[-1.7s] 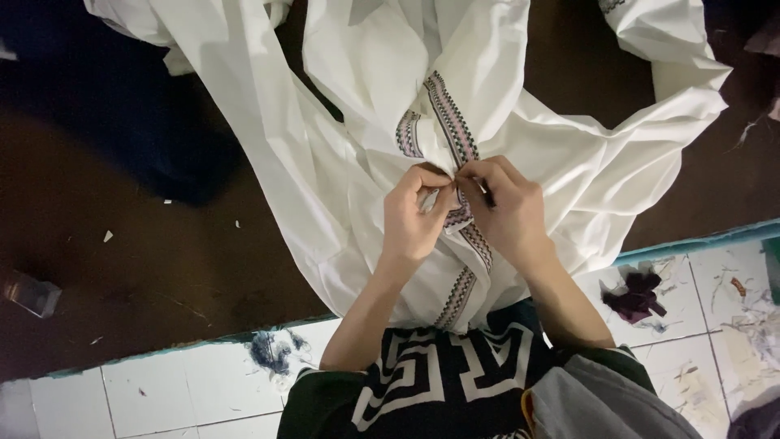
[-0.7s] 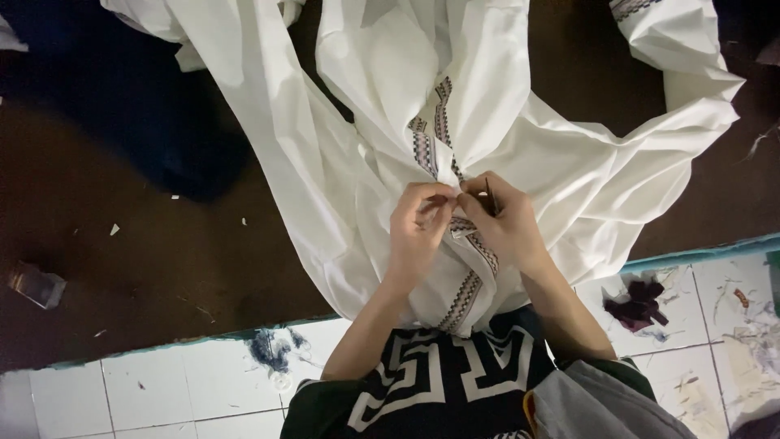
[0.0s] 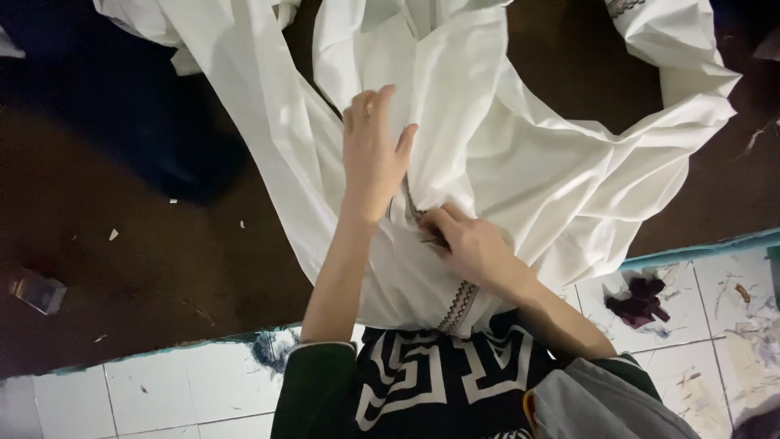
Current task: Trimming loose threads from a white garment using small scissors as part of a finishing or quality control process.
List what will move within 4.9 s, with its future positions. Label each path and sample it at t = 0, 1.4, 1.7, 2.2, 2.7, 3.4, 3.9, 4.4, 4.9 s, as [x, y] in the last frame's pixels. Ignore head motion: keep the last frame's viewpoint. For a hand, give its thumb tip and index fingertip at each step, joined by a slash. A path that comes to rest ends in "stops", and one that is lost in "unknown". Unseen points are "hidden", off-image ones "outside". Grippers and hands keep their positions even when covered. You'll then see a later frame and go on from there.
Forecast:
white shirt with embroidered trim: [463, 165] [446, 156] [441, 167] [448, 166] [446, 166] [448, 169] [445, 169] [447, 168] [451, 161]
small black thread scissors: [433, 235] [447, 229] [487, 160] [544, 131] [526, 144] [461, 209] [424, 151] [426, 246] [421, 260]
left hand: [411, 125]/[390, 96] [289, 167]/[288, 175] [284, 163]/[266, 157] [338, 147]/[345, 153] [325, 178]/[313, 192] [288, 124]/[293, 125] [297, 148]/[310, 144] [180, 224]/[208, 234] [381, 158]/[372, 135]
right hand: [443, 243]/[432, 222] [437, 236]/[434, 224] [456, 159]/[461, 144] [526, 122]/[531, 113] [510, 148]/[513, 140] [439, 221]/[434, 207] [402, 160]/[402, 148] [425, 247]/[415, 243] [416, 259]/[414, 249]

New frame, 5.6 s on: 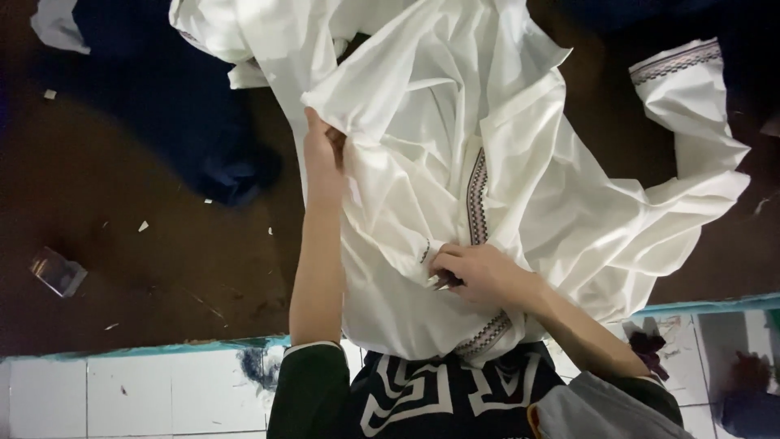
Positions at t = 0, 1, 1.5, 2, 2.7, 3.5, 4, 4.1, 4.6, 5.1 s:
small black thread scissors: [444, 279] [487, 236] [477, 231] [477, 221] [452, 235] [460, 247] [471, 240] [475, 235] [475, 240] [460, 255]
left hand: [311, 101]/[348, 111] [401, 183]/[405, 193] [390, 210]/[398, 211] [424, 228]/[426, 225] [417, 229]/[424, 230] [421, 240]/[425, 236] [418, 234]/[422, 232] [416, 233]/[419, 232] [416, 228]/[420, 228] [438, 241]/[437, 243]
right hand: [446, 287]/[443, 274] [455, 254]/[455, 225] [448, 228]/[450, 195] [453, 220]/[454, 209] [449, 252]/[452, 235] [452, 255]/[447, 252] [460, 246]/[456, 245] [458, 246]/[459, 234] [459, 248]/[465, 225] [452, 262]/[461, 255]

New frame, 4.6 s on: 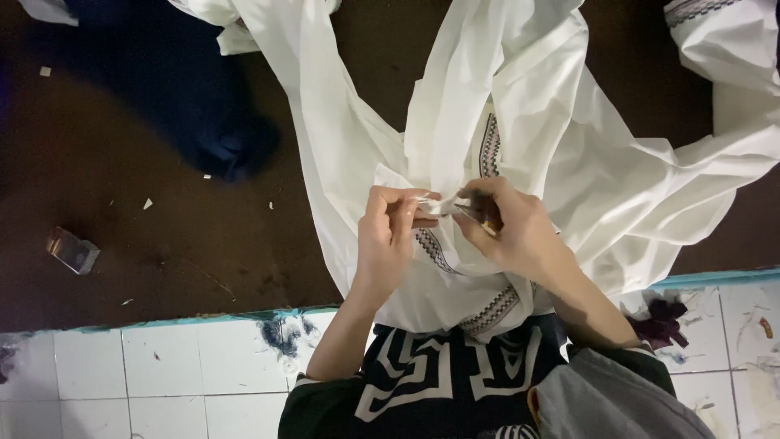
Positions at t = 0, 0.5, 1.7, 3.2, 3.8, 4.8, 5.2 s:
small black thread scissors: [478, 210] [461, 226] [482, 220] [483, 217] [483, 223] [462, 245] [456, 234]
left hand: [411, 199]/[416, 199] [435, 213]/[435, 215] [427, 239]/[421, 195] [442, 219]/[440, 219] [419, 227]/[422, 233] [410, 242]/[412, 241] [293, 258]/[292, 256]
right hand: [460, 219]/[466, 194] [453, 234]/[462, 226] [461, 223]/[451, 211] [467, 230]/[462, 201] [459, 231]/[456, 204] [449, 255]/[447, 223] [433, 240]/[427, 230]

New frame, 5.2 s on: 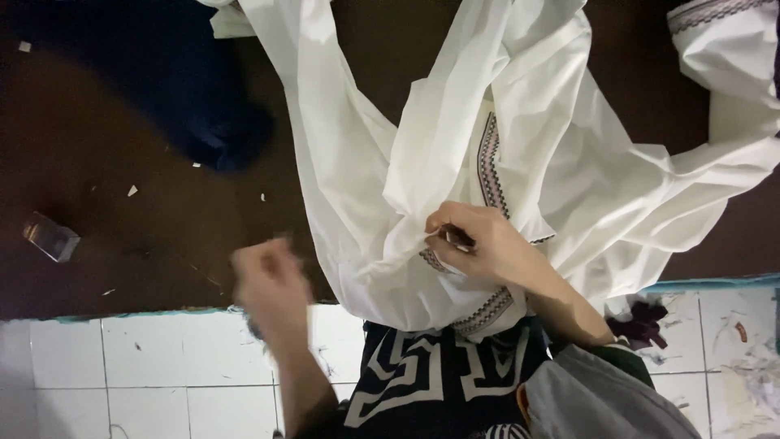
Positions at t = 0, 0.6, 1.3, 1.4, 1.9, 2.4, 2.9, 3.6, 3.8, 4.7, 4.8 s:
small black thread scissors: [456, 238] [508, 244] [540, 170] [507, 162] [521, 182] [536, 200] [488, 243] [460, 229] [454, 209] [481, 237] [476, 245]
left hand: [288, 258]/[288, 256] [424, 214]/[424, 213] [344, 141]/[333, 125] [410, 161]/[412, 142] [378, 156]/[377, 156] [320, 253]/[312, 222] [437, 236]/[428, 221] [420, 230]/[414, 189] [419, 240]/[385, 204] [429, 233]/[387, 199] [426, 228]/[385, 200]
right hand: [433, 244]/[427, 233] [481, 246]/[470, 240] [513, 171]/[522, 149] [495, 171]/[506, 149] [505, 179]/[513, 172] [512, 193]/[511, 184] [481, 246]/[481, 236] [438, 240]/[445, 223] [429, 224]/[423, 200] [448, 232]/[440, 234] [445, 240]/[441, 240]

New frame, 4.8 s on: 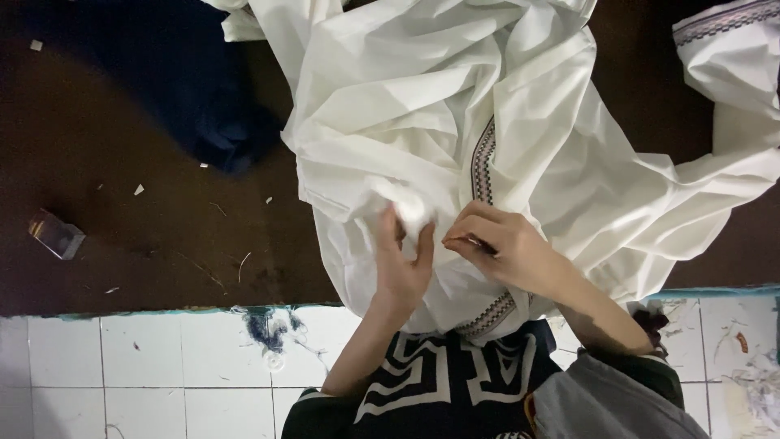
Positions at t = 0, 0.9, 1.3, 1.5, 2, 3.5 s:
small black thread scissors: [480, 245] [455, 236] [452, 232] [456, 248] [456, 236] [441, 261]
left hand: [429, 227]/[390, 198] [409, 230]/[412, 229] [406, 233]/[408, 234] [415, 240]/[416, 240] [361, 270]/[367, 264] [388, 234]/[391, 232]
right hand: [449, 240]/[445, 240] [455, 243]/[455, 226] [444, 240]/[447, 218] [427, 251]/[436, 234] [434, 232]/[434, 228] [423, 252]/[419, 250]

